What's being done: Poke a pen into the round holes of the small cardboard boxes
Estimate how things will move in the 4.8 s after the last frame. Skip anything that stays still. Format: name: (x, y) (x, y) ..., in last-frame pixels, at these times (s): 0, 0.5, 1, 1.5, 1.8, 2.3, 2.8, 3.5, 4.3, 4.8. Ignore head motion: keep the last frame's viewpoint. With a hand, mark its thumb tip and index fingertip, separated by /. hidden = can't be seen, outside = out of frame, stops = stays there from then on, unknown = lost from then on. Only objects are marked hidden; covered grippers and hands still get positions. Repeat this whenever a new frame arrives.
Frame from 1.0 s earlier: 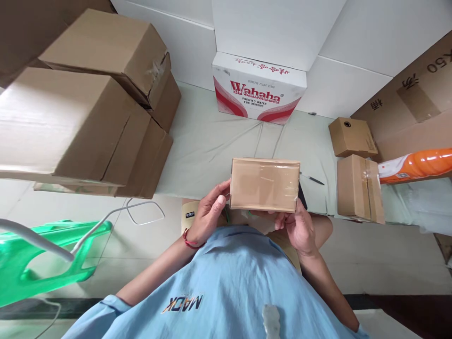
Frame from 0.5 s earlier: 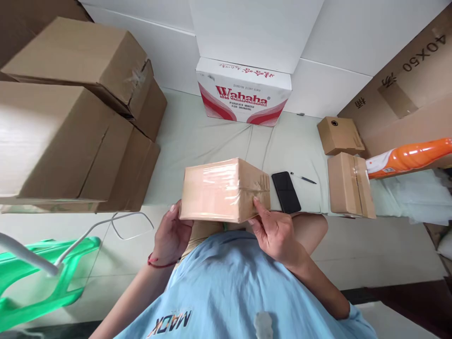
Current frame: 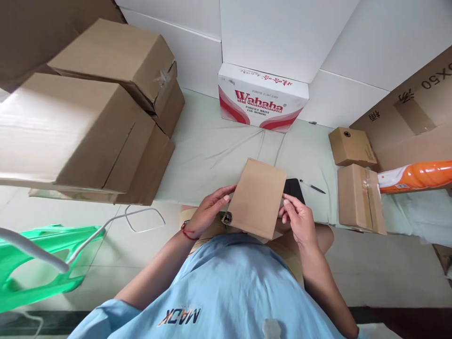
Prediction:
small wide cardboard box with a round hole: (257, 199) (256, 198) (263, 186) (265, 184) (265, 181) stops
clear pen with black grip: (314, 187) (314, 187) (320, 189) (294, 210) (269, 205) stops
left hand: (229, 197)/(237, 187) (236, 230)/(236, 197) (257, 222)/(251, 192) stops
right hand: (284, 198)/(279, 197) (318, 202)/(318, 197) (318, 187)/(323, 190) (275, 215)/(277, 217) (259, 208)/(257, 209) (258, 210)/(256, 211) (256, 210)/(253, 210) (261, 207)/(259, 211) stops

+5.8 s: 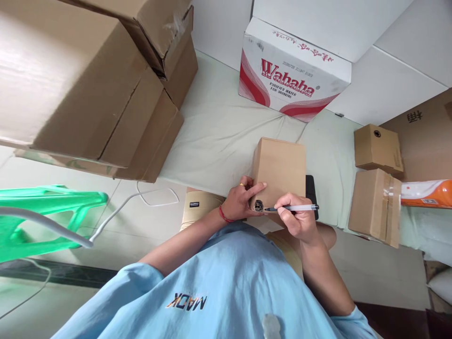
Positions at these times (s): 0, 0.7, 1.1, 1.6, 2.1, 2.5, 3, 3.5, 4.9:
clear pen with black grip: (291, 208) (290, 206) (290, 208) (290, 207) (290, 210) (294, 218) (293, 228) (286, 230) (292, 227)
right hand: (279, 207)/(277, 213) (279, 206)/(277, 212) (278, 206)/(276, 213) (278, 205)/(277, 213) (278, 208)/(276, 216) (277, 214)/(278, 216) (278, 222)/(274, 226) (270, 223)/(268, 226) (278, 218)/(274, 223)

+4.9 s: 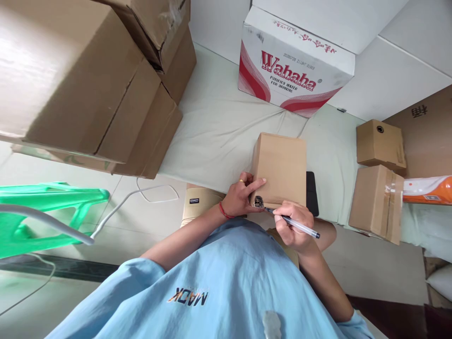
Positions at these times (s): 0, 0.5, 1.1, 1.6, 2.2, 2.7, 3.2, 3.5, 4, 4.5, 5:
clear pen with black grip: (292, 222) (292, 223) (291, 224) (292, 225) (335, 208) (309, 155) (305, 144) stops
black smartphone: (311, 193) (311, 193) (311, 193) (311, 193) (311, 193) (311, 193) (312, 190) (316, 192) (346, 227) (290, 227) (281, 224)
left hand: (265, 211)/(265, 180) (265, 211)/(265, 179) (265, 211)/(264, 180) (265, 211)/(264, 180) (267, 212)/(264, 179) (267, 212)/(265, 179) (267, 209)/(263, 179) (267, 208)/(263, 178) (268, 208)/(263, 177) (265, 202)/(265, 179) (270, 200)/(273, 184)
right hand: (278, 214)/(274, 219) (278, 215)/(275, 220) (277, 217)/(272, 221) (277, 217)/(272, 220) (315, 196)/(315, 186) (305, 160)/(308, 143) (297, 204)/(318, 197) (299, 200)/(316, 196) (311, 219)/(327, 209) (269, 232)/(292, 207) (264, 230)/(290, 210)

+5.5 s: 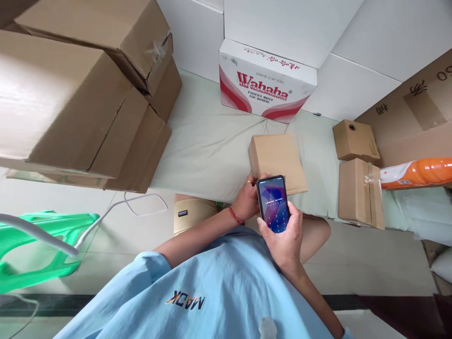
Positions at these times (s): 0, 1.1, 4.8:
black smartphone: (273, 203) (317, 192) (315, 194)
right hand: (261, 216)/(286, 201) (304, 198)/(325, 195) (359, 211)/(377, 208)

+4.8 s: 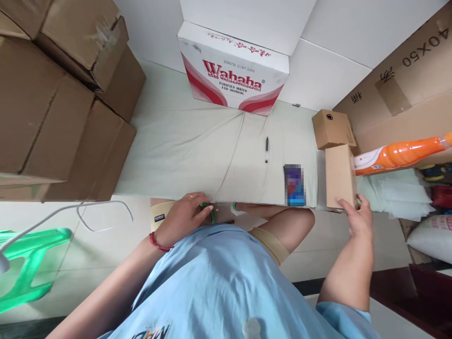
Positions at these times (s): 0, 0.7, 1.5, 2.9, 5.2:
small narrow taped cardboard box with a round hole: (340, 177) (242, 183) (230, 181) (261, 194) (282, 184)
left hand: (214, 207)/(214, 206) (237, 209)/(224, 179) (206, 197)/(224, 189) (224, 239)/(244, 209) (231, 185)/(243, 196)
right hand: (338, 200)/(355, 195) (247, 221)/(246, 198) (273, 213)/(264, 209) (286, 201)/(274, 204) (294, 196)/(286, 186)

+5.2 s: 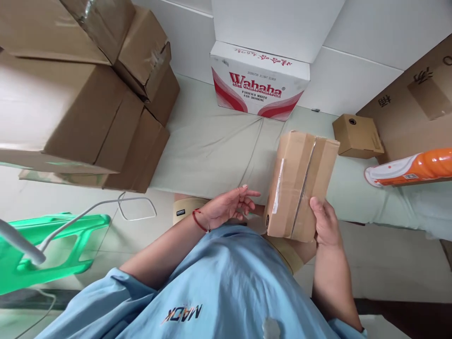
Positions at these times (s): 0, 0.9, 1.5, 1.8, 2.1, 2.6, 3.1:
small narrow taped cardboard box with a round hole: (300, 186) (228, 157) (252, 166) stops
clear pen with black grip: (285, 152) (285, 152) (278, 154) (319, 178) (307, 205) (280, 202) (278, 201)
left hand: (249, 184)/(260, 196) (230, 193)/(212, 170) (251, 207)/(249, 182) (257, 212)/(256, 188) stops
right hand: (312, 199)/(304, 189) (281, 179)/(277, 180) (277, 158)/(282, 146) (318, 174)/(308, 170) (315, 194)/(308, 206) (266, 196)/(267, 193) (263, 197)/(264, 200)

